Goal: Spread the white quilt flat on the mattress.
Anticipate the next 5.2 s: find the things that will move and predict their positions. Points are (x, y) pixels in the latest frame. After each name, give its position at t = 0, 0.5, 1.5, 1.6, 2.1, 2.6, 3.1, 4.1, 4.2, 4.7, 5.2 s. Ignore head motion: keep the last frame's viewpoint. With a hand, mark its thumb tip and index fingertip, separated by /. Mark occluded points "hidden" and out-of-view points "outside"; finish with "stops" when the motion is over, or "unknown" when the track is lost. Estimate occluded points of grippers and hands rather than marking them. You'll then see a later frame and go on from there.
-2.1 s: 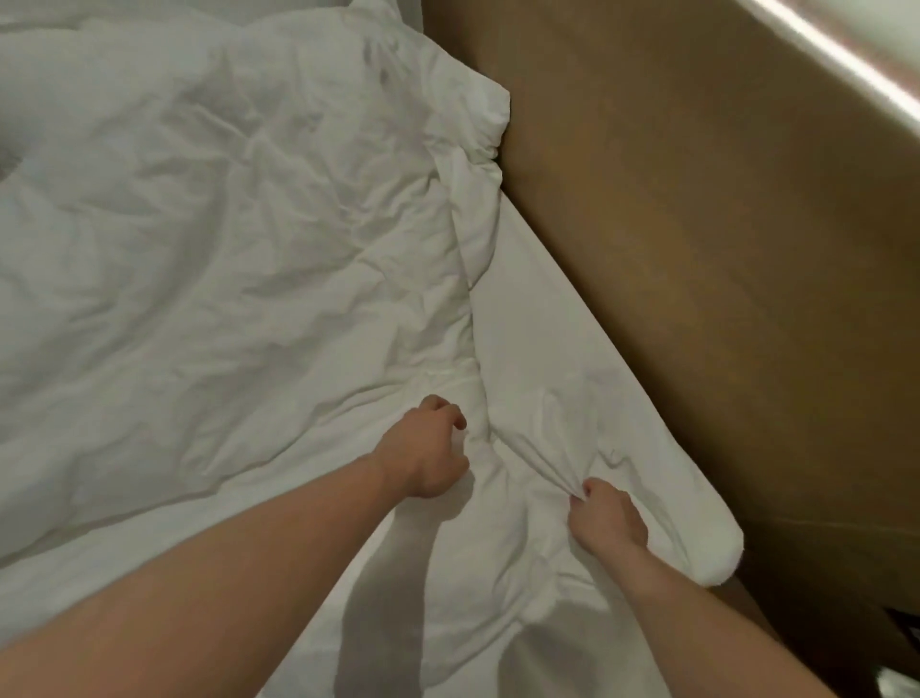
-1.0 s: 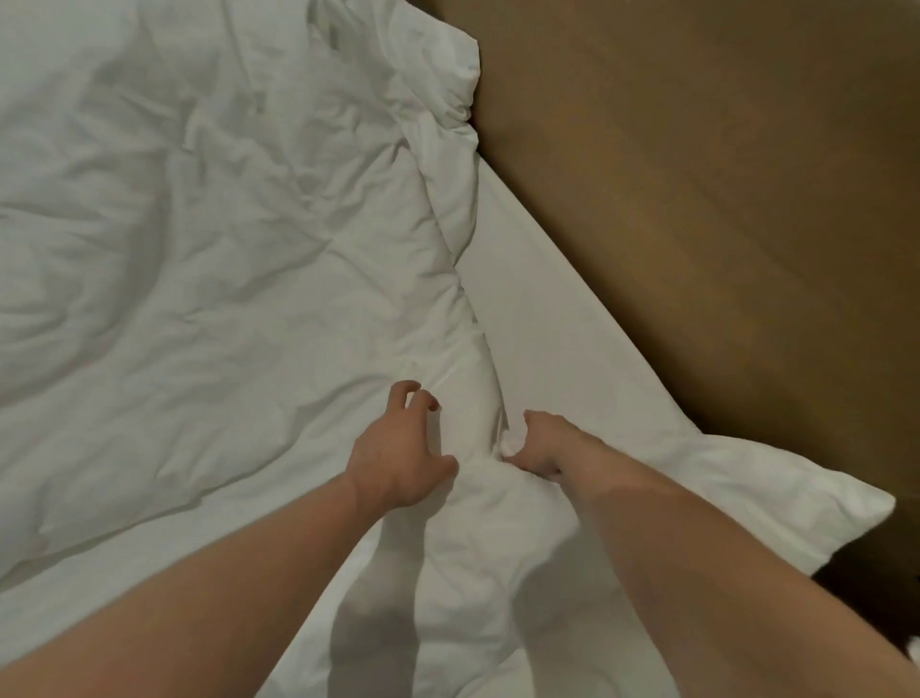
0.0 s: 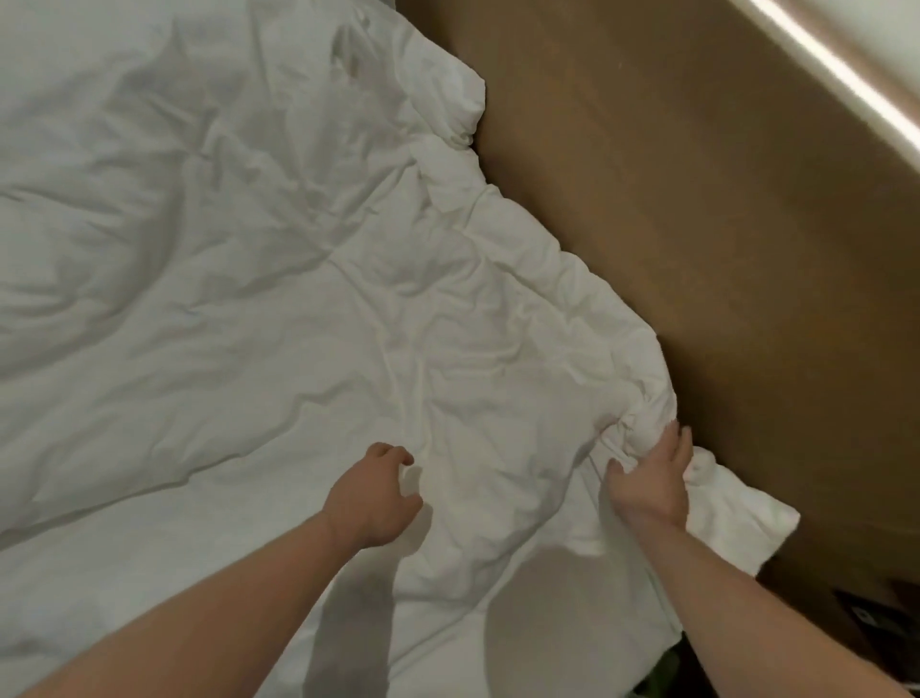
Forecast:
white quilt: (244, 345) (235, 402) (235, 402) (235, 402) (148, 478) (59, 575) outside outside outside outside outside
left hand: (417, 492)/(409, 456) outside/(353, 679) outside outside outside outside outside outside outside outside outside
right hand: (613, 464)/(671, 425) outside/(488, 621) outside/(186, 647) outside outside outside outside outside outside outside outside

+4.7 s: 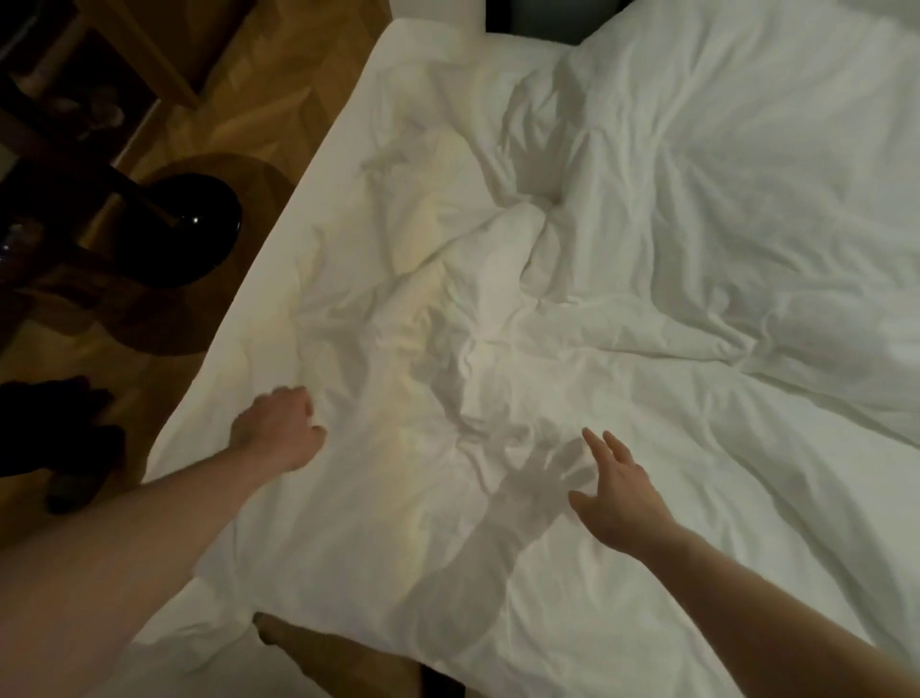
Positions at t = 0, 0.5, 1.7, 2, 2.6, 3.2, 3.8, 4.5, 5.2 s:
white quilt: (632, 353) (639, 338) (560, 303) (536, 288) (524, 265) (526, 227) (514, 226) (591, 286) (591, 286)
left hand: (322, 424)/(308, 411) (471, 362)/(452, 316) (389, 228)/(367, 216) (319, 137)/(277, 128) (439, 223)/(387, 204) (435, 234)/(396, 214) (430, 226)/(395, 202) (446, 327)/(427, 297) (361, 634)/(331, 617)
right hand: (571, 494)/(589, 428) (556, 467)/(574, 422) (529, 340)/(552, 334) (528, 308)/(532, 316) (517, 212)/(554, 174) (458, 127)/(488, 77) (441, 140)/(445, 88) (506, 390)/(521, 352) outside/(621, 667)

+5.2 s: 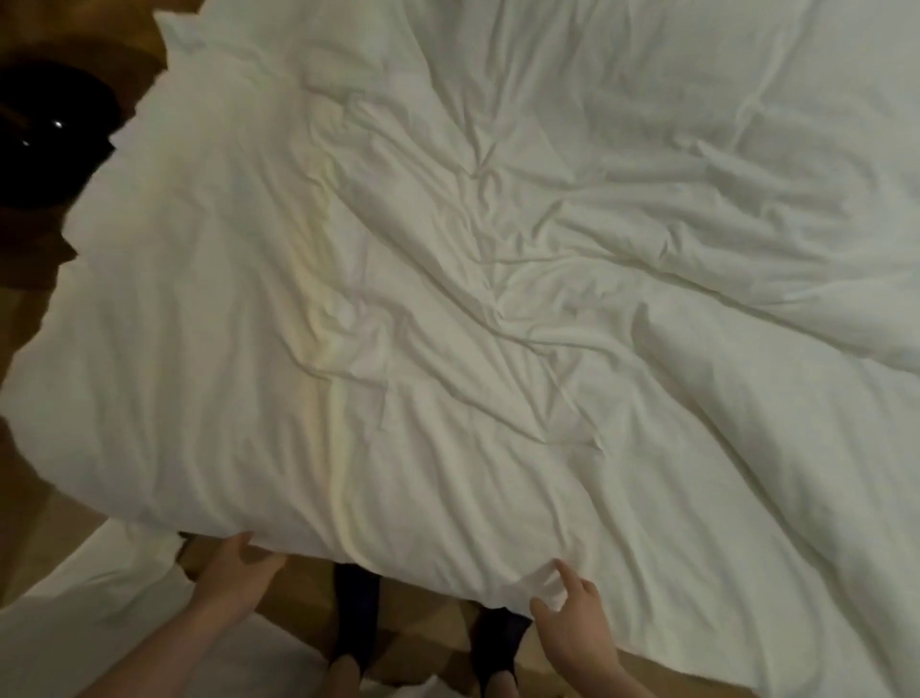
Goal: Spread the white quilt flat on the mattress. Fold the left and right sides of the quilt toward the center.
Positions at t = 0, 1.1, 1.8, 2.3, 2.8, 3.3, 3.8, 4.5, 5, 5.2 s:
white quilt: (561, 288) (624, 310) (680, 297) (700, 281) (844, 361) outside outside outside outside outside
left hand: (292, 558)/(259, 546) (395, 570)/(380, 677) (448, 573)/(441, 567) outside unknown
right hand: (534, 597)/(557, 558) (562, 614)/(553, 629) outside/(692, 686) outside outside unknown

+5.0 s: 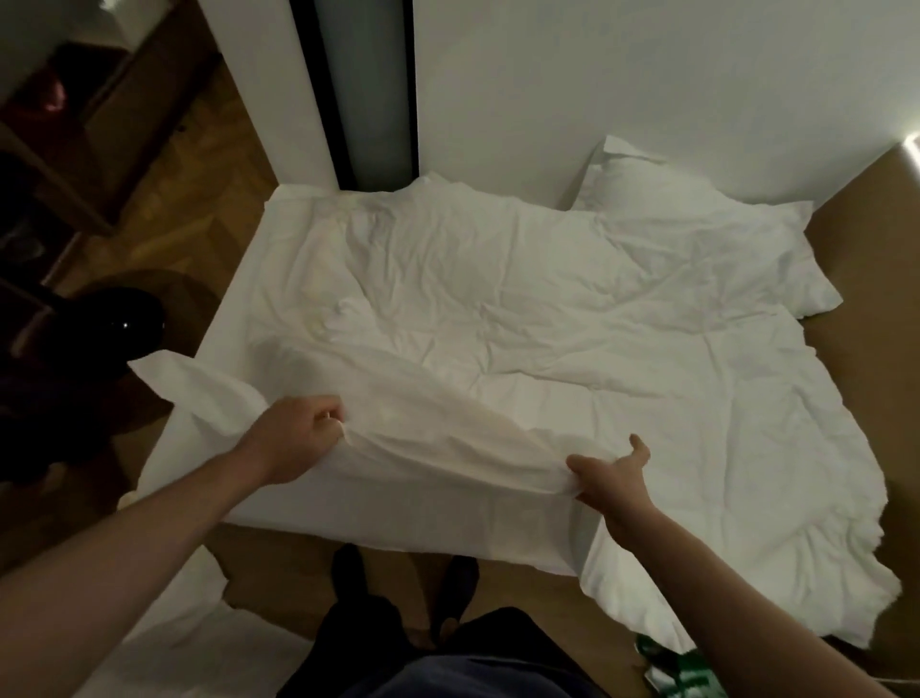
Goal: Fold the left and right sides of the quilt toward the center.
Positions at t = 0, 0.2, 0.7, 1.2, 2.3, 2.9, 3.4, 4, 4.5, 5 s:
white quilt: (546, 381) (552, 379) (540, 377) (525, 376) (491, 377) (483, 382) (480, 448) (484, 409) (476, 396) (453, 396)
left hand: (334, 424)/(327, 436) (364, 467)/(363, 410) (309, 402)/(293, 393) (315, 441)/(299, 395) (408, 428)/(411, 392) (369, 434)/(371, 425) (349, 544)/(353, 530) (252, 380)/(262, 369) (340, 365)/(360, 350) (315, 362)/(319, 336)
right hand: (567, 461)/(614, 439) (571, 460)/(565, 440) (530, 475)/(532, 508) (495, 455)/(523, 457) (504, 457)/(524, 440) (537, 467)/(542, 460) (553, 567)/(560, 564) (525, 371)/(525, 369) (438, 377)/(440, 331) (407, 329)/(405, 327)

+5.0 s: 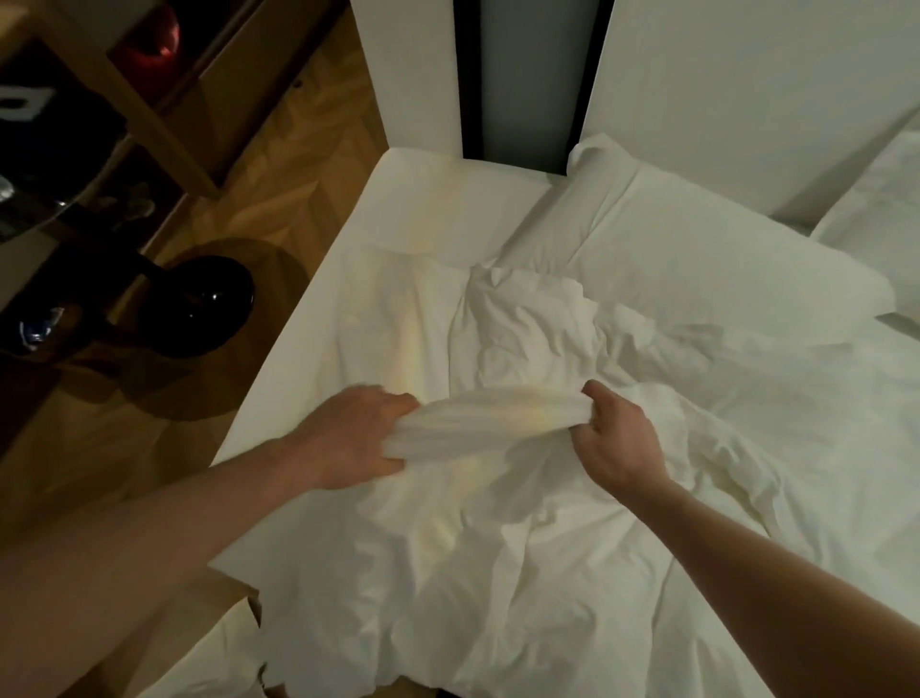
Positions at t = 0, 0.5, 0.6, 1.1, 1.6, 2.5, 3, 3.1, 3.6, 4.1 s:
white quilt: (604, 496) (596, 484) (592, 477) (592, 477) (571, 497) (593, 521) (643, 501) stops
left hand: (410, 466)/(423, 411) (393, 268)/(376, 184) (392, 339)/(373, 281) (330, 550)/(289, 530) (181, 528)/(166, 532) (322, 602)/(295, 611) (417, 485)/(420, 477) (461, 494)/(464, 485) (809, 643)/(814, 620) outside
right hand: (584, 428)/(580, 424) (524, 263)/(548, 195) (512, 350)/(530, 292) (495, 670)/(541, 635) outside unknown

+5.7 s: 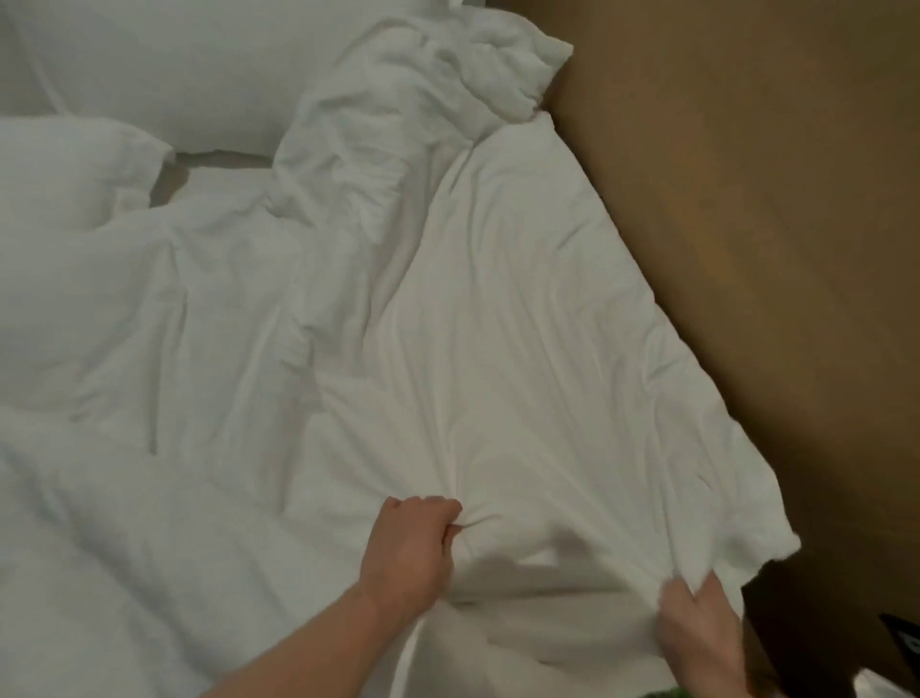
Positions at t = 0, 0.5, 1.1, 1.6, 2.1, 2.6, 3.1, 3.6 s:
white quilt: (345, 389) (337, 426) (195, 546) outside outside (107, 463) (232, 356) (271, 348)
left hand: (450, 526)/(442, 539) (429, 609)/(418, 551) outside outside (176, 473)/(145, 554) (297, 378)/(219, 471) (192, 38)/(141, 89) (248, 326)/(245, 280)
right hand: (680, 575)/(687, 576) (624, 657)/(669, 644) outside outside outside (471, 583)/(467, 574) outside (462, 326)/(477, 281)

